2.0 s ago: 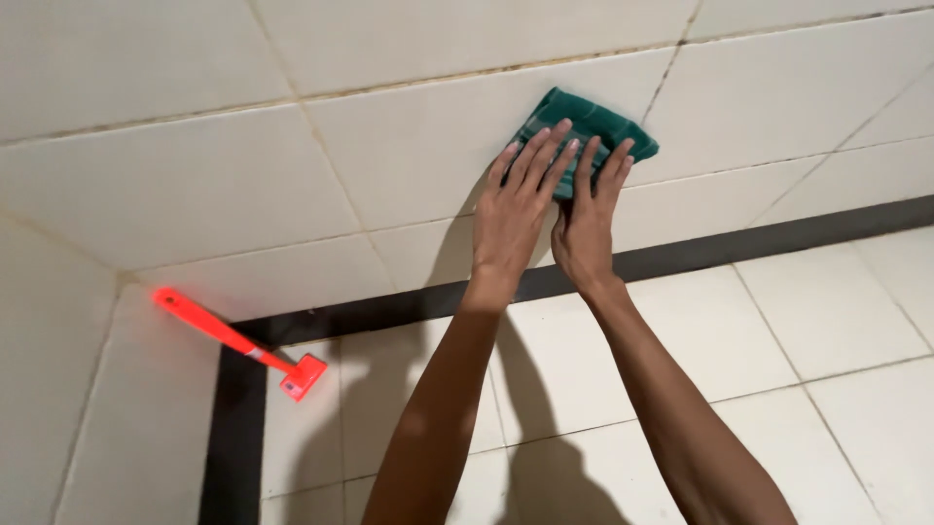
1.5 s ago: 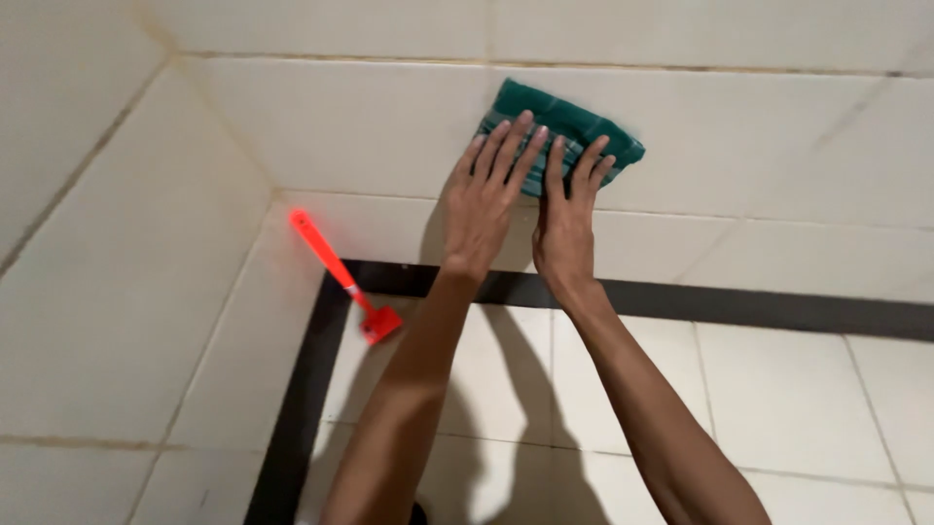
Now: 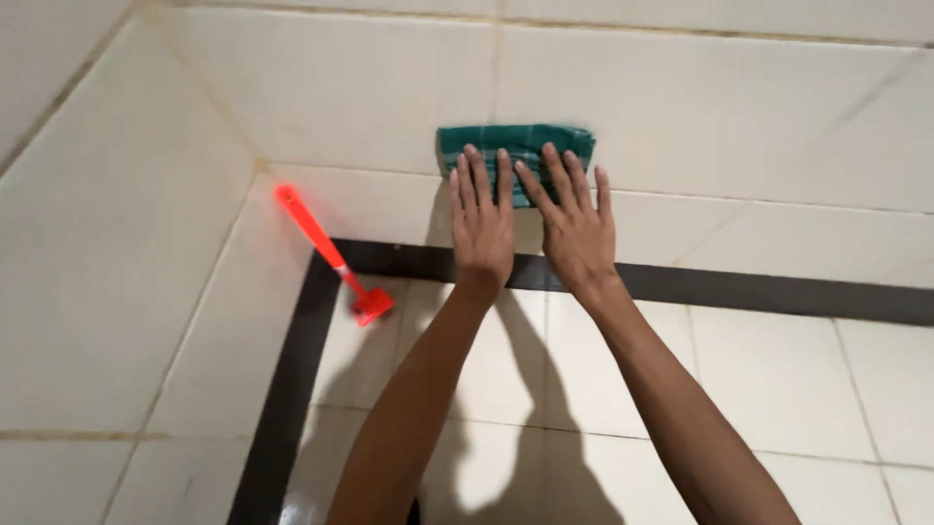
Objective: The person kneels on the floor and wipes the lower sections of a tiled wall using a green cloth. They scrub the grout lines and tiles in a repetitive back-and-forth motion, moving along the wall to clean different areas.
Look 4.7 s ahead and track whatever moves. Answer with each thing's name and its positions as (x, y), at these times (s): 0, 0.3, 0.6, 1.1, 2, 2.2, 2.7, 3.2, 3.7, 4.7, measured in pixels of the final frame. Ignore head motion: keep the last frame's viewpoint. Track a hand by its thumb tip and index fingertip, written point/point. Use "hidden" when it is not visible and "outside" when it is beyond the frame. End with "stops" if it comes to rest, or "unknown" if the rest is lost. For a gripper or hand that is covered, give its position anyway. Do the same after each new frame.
green striped cloth: (515, 165) (642, 143) (708, 155) (649, 157) (676, 126) (675, 177) (561, 201) (470, 216) (522, 231) (569, 232)
left hand: (497, 205)/(498, 150) (592, 185)/(642, 128) (663, 197)/(728, 152) (601, 198)/(660, 157) (637, 179)/(695, 121) (637, 216)/(693, 177) (546, 227)/(572, 197) (437, 249)/(442, 206) (496, 270)/(504, 227) (571, 233)/(584, 216)
right hand: (558, 207)/(521, 162) (649, 199)/(658, 141) (691, 217)/(735, 159) (636, 220)/(665, 166) (705, 193)/(718, 115) (660, 229)/(716, 179) (515, 242)/(571, 205) (451, 251)/(470, 199) (553, 282)/(540, 219) (522, 282)/(539, 236)

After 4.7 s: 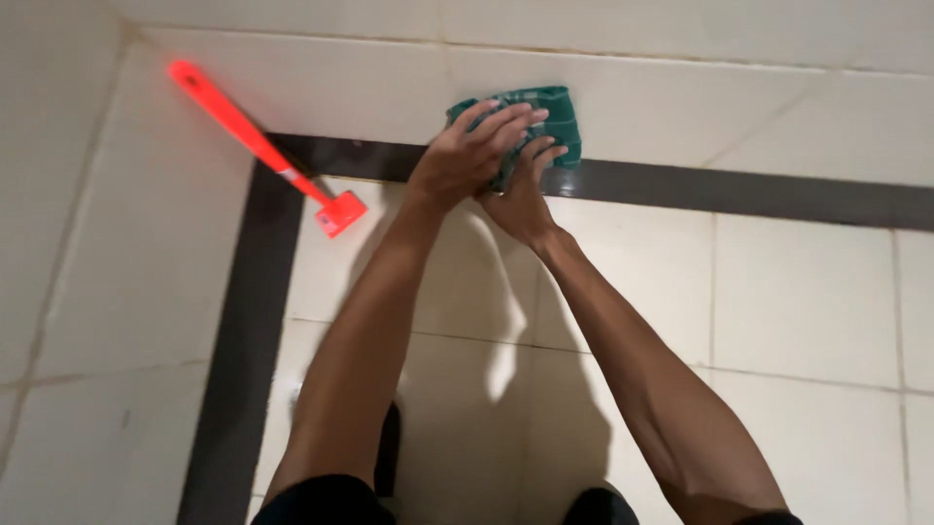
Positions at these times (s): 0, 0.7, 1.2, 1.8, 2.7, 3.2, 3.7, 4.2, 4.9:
green striped cloth: (521, 133) (391, 82) (421, 85) (417, 27) (560, 52) (602, 115) (619, 87) outside outside
left hand: (514, 135)/(530, 112) (371, 118)/(357, 75) (433, 136)/(412, 93) (411, 111)/(383, 38) (477, 72)/(531, 7) (547, 118)/(590, 93) (554, 108)/(623, 65) outside outside
right hand: (474, 192)/(493, 136) (365, 138)/(354, 71) (406, 130)/(378, 84) (454, 106)/(404, 22) (560, 112)/(597, 31) (545, 165)/(621, 119) (584, 145)/(649, 84) (711, 71)/outside outside

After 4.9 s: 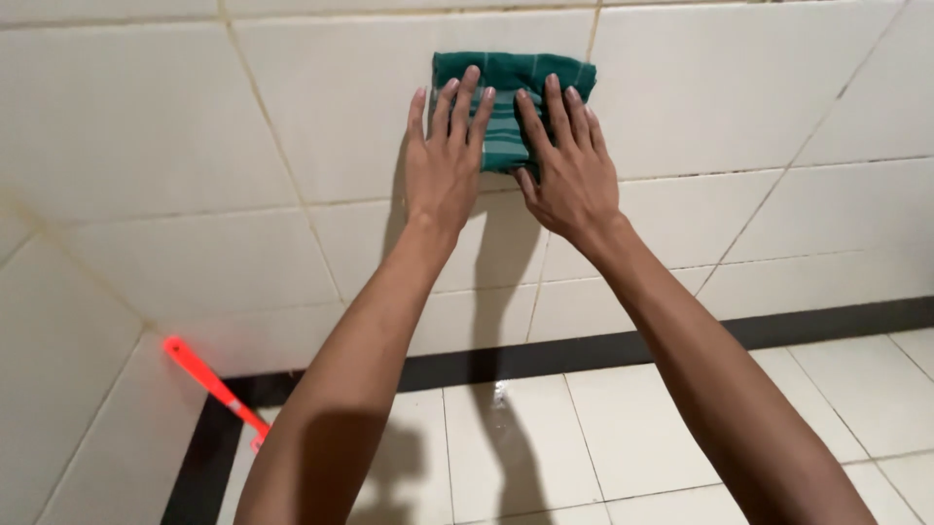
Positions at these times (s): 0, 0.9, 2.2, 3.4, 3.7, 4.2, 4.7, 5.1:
green striped cloth: (509, 111) (453, 136) outside (457, 103) (496, 107) (592, 130) (585, 159) (451, 152)
left hand: (459, 157)/(489, 87) (397, 188)/(415, 120) (505, 29)/outside (439, 172)/(429, 91) (492, 181)/(470, 100) (543, 180)/(580, 114) (521, 184)/(574, 139) (394, 189)/(428, 134)
right hand: (517, 171)/(523, 93) (479, 193)/(466, 117) (560, 14)/outside (508, 127)/(455, 82) (562, 129)/(503, 89) (628, 173)/(611, 109) (575, 213)/(604, 153) (469, 210)/(464, 137)

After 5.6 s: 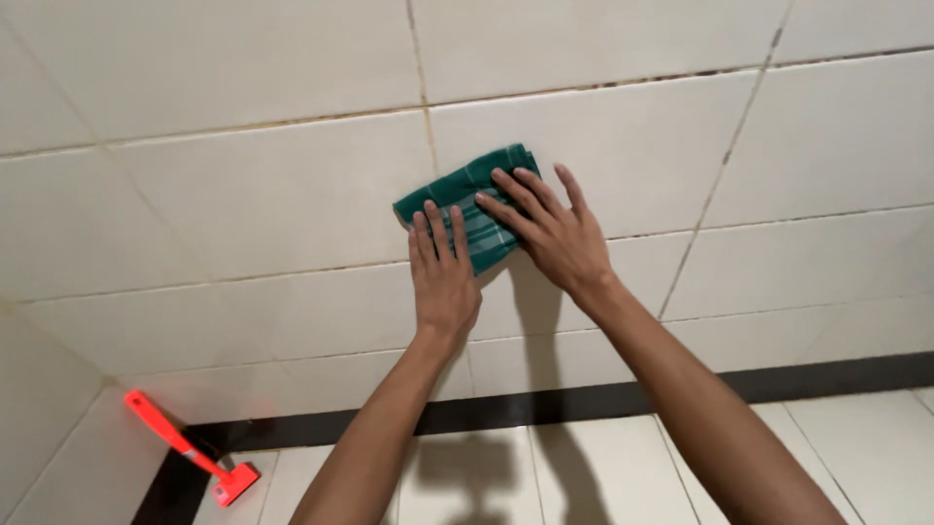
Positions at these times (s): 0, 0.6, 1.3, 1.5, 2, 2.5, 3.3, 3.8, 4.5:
green striped cloth: (471, 210) (631, 182) (508, 227) (407, 236) (430, 246) (641, 262) (502, 271) (517, 280) (559, 244)
left hand: (459, 266)/(450, 207) (572, 210)/(623, 159) (467, 242)/(496, 204) (372, 265)/(381, 218) (383, 293)/(411, 239) (600, 289)/(639, 248) (452, 307)/(482, 260) (509, 345)/(501, 285) (509, 268)/(536, 222)
right hand: (519, 230)/(478, 192) (647, 238)/(650, 168) (471, 290)/(520, 231) (411, 310)/(416, 238) (466, 288)/(435, 232) (634, 320)/(659, 256) (518, 319)/(501, 259) (560, 317)/(512, 266) (562, 306)/(567, 239)

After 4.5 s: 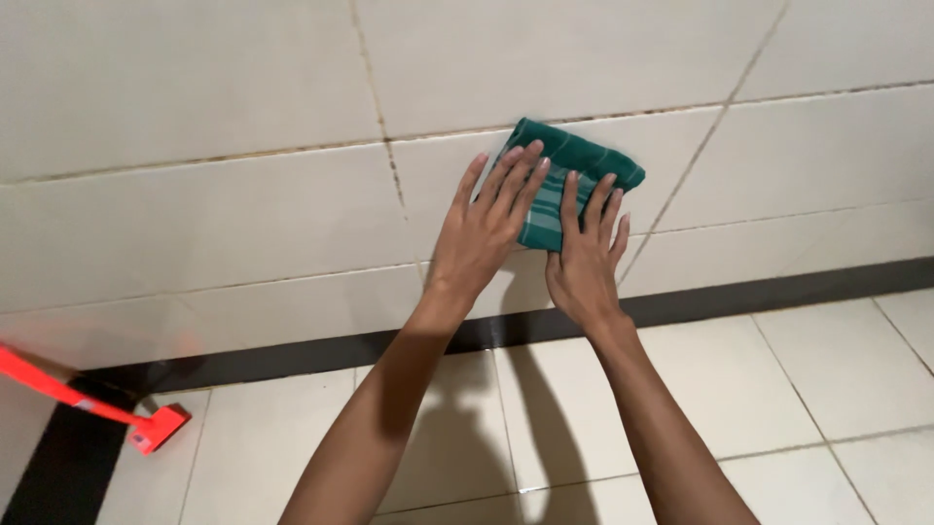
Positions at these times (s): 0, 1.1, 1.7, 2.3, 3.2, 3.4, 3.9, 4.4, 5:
green striped cloth: (565, 182) (498, 198) (539, 191) (542, 185) (588, 201) (597, 195) (642, 189) (680, 197) (647, 239)
left hand: (506, 208)/(543, 155) (439, 241)/(468, 172) (505, 244)/(516, 159) (493, 223)/(519, 156) (541, 224)/(573, 170) (548, 224)/(585, 165) (598, 212)/(639, 155) (652, 219)/(698, 165) (610, 257)/(655, 219)
right hand: (560, 251)/(575, 176) (515, 264)/(517, 190) (517, 269)/(559, 179) (522, 261)/(561, 173) (566, 270)/(609, 189) (573, 262)/(620, 184) (610, 269)/(670, 193) (639, 273)/(723, 209) (605, 279)/(685, 233)

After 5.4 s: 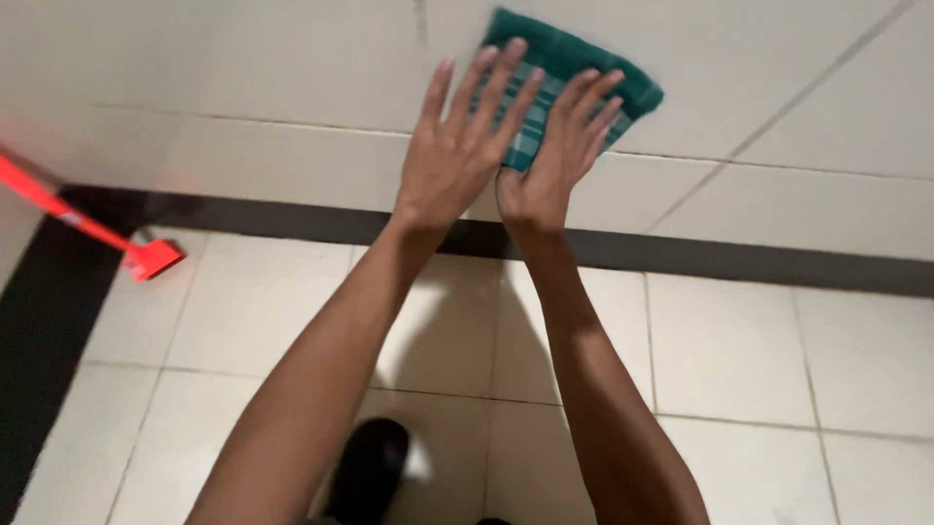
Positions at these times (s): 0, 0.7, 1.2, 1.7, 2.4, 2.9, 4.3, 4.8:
green striped cloth: (562, 95) (516, 164) (667, 180) (546, 176) (549, 197) (671, 204) (471, 220) (596, 221)
left hand: (487, 121)/(533, 75) (477, 213)/(482, 156) (622, 189)/(648, 155) (505, 197)/(525, 160) (517, 253)/(520, 199) (621, 219)/(650, 186) (420, 267)/(445, 230) (533, 243)/(564, 214)
right hand: (513, 148)/(592, 69) (540, 211)/(499, 146) (645, 240)/(689, 165) (539, 236)/(559, 169) (566, 244)/(532, 181) (649, 255)/(697, 187) (509, 268)/(477, 212) (603, 280)/(624, 205)

